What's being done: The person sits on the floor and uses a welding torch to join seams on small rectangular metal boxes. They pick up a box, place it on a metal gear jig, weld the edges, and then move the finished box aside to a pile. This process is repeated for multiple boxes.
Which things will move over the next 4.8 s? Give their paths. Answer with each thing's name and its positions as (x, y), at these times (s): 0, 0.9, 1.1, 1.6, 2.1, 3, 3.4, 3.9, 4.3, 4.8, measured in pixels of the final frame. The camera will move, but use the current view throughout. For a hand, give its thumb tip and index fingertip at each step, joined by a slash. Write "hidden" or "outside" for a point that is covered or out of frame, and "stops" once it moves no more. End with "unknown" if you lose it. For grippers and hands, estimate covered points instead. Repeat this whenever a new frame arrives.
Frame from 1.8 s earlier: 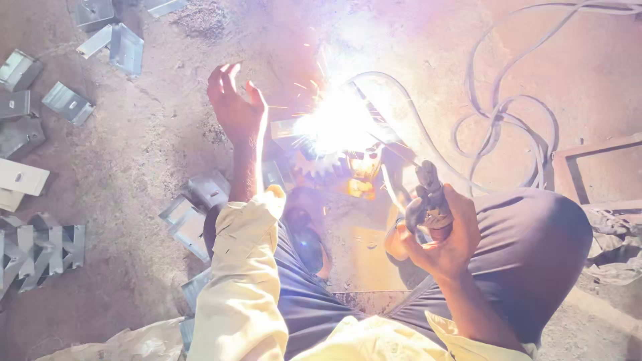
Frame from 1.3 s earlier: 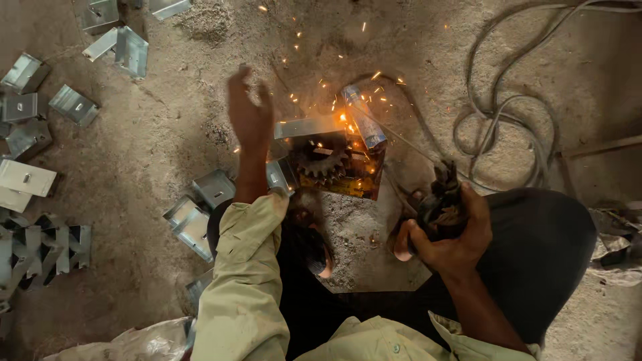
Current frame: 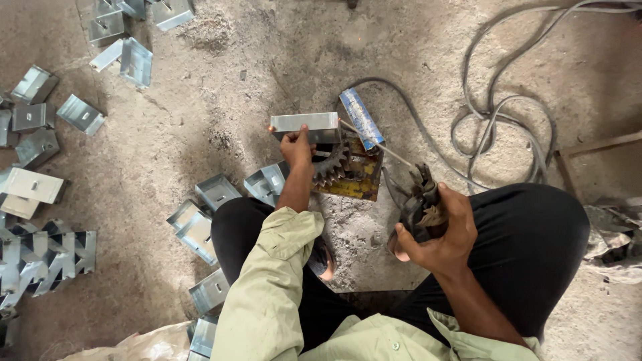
welding electrode holder: (423, 204) (427, 199) (430, 200) (433, 197) (435, 195) (454, 195) (451, 189) (439, 201) (429, 203) (430, 202)
small rectangular metal box: (305, 127) (303, 127) (303, 127) (303, 127) (303, 127) (312, 150) (297, 136) (316, 136) (307, 142) (307, 142)
left hand: (304, 125)/(301, 135) (214, 125)/(217, 138) (214, 123)/(216, 136) (219, 123)/(221, 137) (225, 120)/(226, 132) (299, 128)/(300, 127) (304, 151)/(304, 153) (308, 122)/(315, 116) (298, 104)/(297, 92) (260, 89)/(253, 79)
right hand: (403, 224)/(442, 187) (406, 222)/(448, 187) (405, 220)/(449, 182) (405, 218)/(446, 180) (409, 219)/(449, 179) (424, 213)/(479, 177) (416, 208)/(475, 176) (409, 219)/(458, 184) (404, 219)/(446, 183) (405, 222)/(451, 187)

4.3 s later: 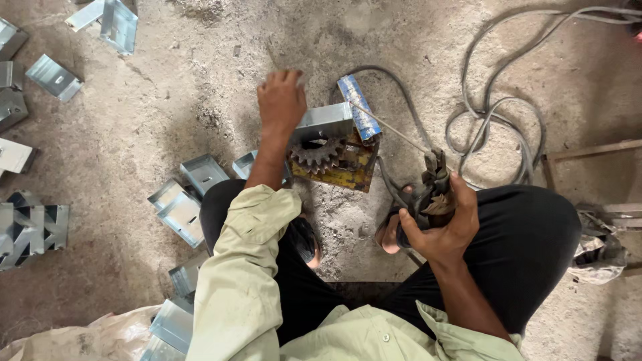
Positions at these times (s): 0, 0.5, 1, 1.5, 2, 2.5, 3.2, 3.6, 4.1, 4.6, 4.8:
welding electrode holder: (434, 195) (435, 194) (433, 195) (435, 192) (445, 191) (448, 192) (435, 196) (422, 196) stops
small rectangular metal box: (321, 122) (321, 122) (321, 122) (321, 122) (321, 122) (319, 118) (296, 109) stops
left hand: (302, 84)/(302, 72) (266, 64)/(259, 52) (266, 67)/(260, 56) (266, 68)/(261, 56) (205, 52)/(194, 42) (334, 128)/(315, 104) (294, 110)/(297, 111) (299, 113)/(302, 118) stops
right hand: (406, 209)/(454, 176) (406, 212)/(458, 180) (405, 212)/(453, 178) (405, 211)/(450, 178) (412, 206)/(468, 176) (414, 208)/(472, 177) (403, 211)/(455, 178) (396, 214)/(440, 178) stops

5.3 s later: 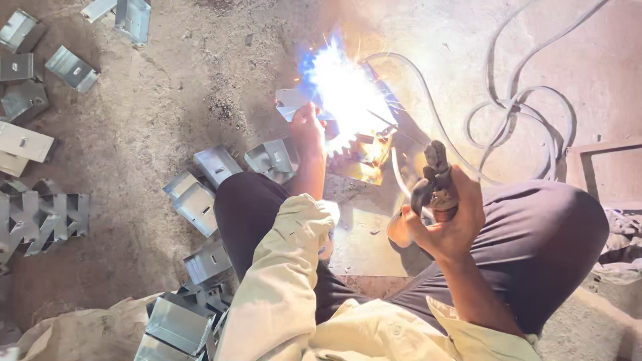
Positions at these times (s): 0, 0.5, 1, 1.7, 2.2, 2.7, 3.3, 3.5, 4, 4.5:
welding electrode holder: (436, 186) (442, 185) (455, 181) (477, 164) (477, 164) (468, 151) (488, 174) (481, 169) (458, 165) (453, 168)
small rectangular metal box: (306, 103) (310, 104) (311, 112) (13, 91) stops
small rectangular metal box: hidden hidden hidden (263, 275) (263, 275) (244, 255) (246, 121) (297, 104) (318, 106) (329, 100)
left hand: (311, 103)/(317, 107) (309, 106)/(312, 108) (308, 106)/(308, 105) (199, 225)/(188, 225) (290, 252)/(270, 246) (239, 248)/(237, 245) (260, 114)/(253, 93) (329, 104)/(304, 71) (334, 111)/(343, 86) (305, 47)/(302, 22)
right hand: (407, 206)/(453, 169) (411, 203)/(464, 169) (422, 200)/(476, 170) (451, 181)/(490, 152) (473, 160)/(472, 160) (456, 166)/(482, 137) (471, 178)/(512, 149) (450, 175)/(509, 147) (425, 182)/(475, 149) (424, 184)/(467, 151)

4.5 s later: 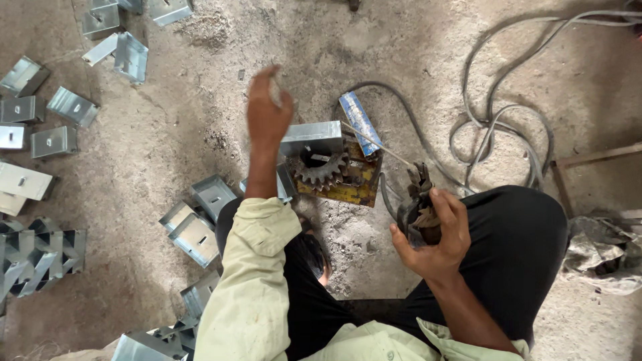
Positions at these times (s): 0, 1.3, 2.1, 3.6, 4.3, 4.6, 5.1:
welding electrode holder: (422, 207) (423, 205) (419, 203) (425, 203) (414, 198) stops
small rectangular metal box: (310, 137) (310, 137) (310, 137) (299, 124) (306, 123) (296, 126) (304, 124)
left hand: (281, 90)/(277, 68) (229, 87)/(217, 75) (231, 88)/(222, 76) (295, 127)/(298, 129) (304, 126)/(307, 129) stops
right hand: (398, 222)/(433, 191) (398, 223)/(433, 191) (395, 223)/(431, 191) (399, 219)/(436, 188) (391, 214)/(424, 182) stops

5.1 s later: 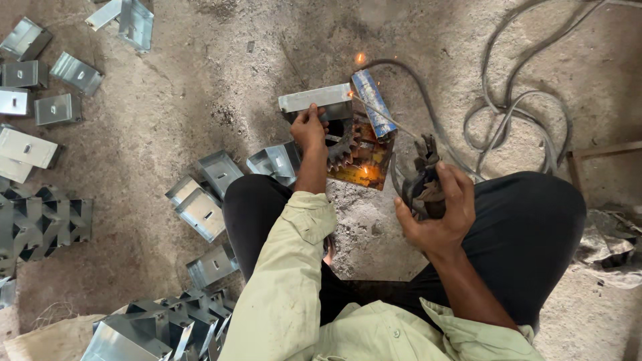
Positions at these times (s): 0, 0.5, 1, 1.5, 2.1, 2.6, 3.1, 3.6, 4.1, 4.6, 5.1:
welding electrode holder: (427, 180) (427, 178) (437, 179) (444, 181) (438, 184) (437, 181) (439, 182) (438, 178) (447, 180) (447, 177) (438, 181)
small rectangular metal box: (315, 102) (310, 103) (314, 107) (312, 120) (330, 121) (326, 122) (326, 122) (326, 122) (326, 122) (327, 119) (316, 109)
left hand: (313, 105)/(318, 108) (313, 106)/(315, 107) (307, 99)/(312, 103) (323, 124)/(328, 110) (330, 106)/(329, 89) (285, 87)/(283, 77) (284, 84)/(284, 76) (285, 84)/(285, 76) (278, 82)/(275, 72) (332, 133)/(321, 104) (313, 106)/(313, 109)
right hand: (402, 198)/(441, 165) (403, 198)/(438, 167) (409, 194)/(455, 163) (414, 196)/(460, 165) (412, 199)/(453, 168) (410, 199)/(452, 167) (413, 198)/(456, 167) (410, 196)/(454, 164) (419, 197)/(467, 166) (418, 195)/(466, 163) (413, 197)/(455, 164)

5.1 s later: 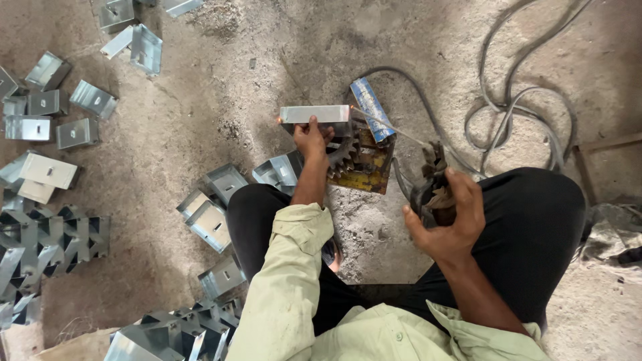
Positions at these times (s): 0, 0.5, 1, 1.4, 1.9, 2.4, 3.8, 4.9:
welding electrode holder: (435, 188) (431, 189) (433, 188) (432, 188) (432, 188) (473, 179) (431, 192) (430, 193)
left hand: (312, 116)/(313, 119) (314, 113)/(312, 121) (276, 112)/(283, 119) (227, 112)/(237, 114) (231, 112)/(241, 114) (255, 94)/(261, 90) (285, 94)/(282, 87) (284, 92)/(279, 83)
right hand: (412, 205)/(450, 170) (407, 207)/(443, 172) (409, 204)/(447, 172) (409, 206)/(445, 172) (408, 206)/(445, 172) (460, 178)/(495, 153) (412, 212)/(446, 178) (411, 210)/(441, 176)

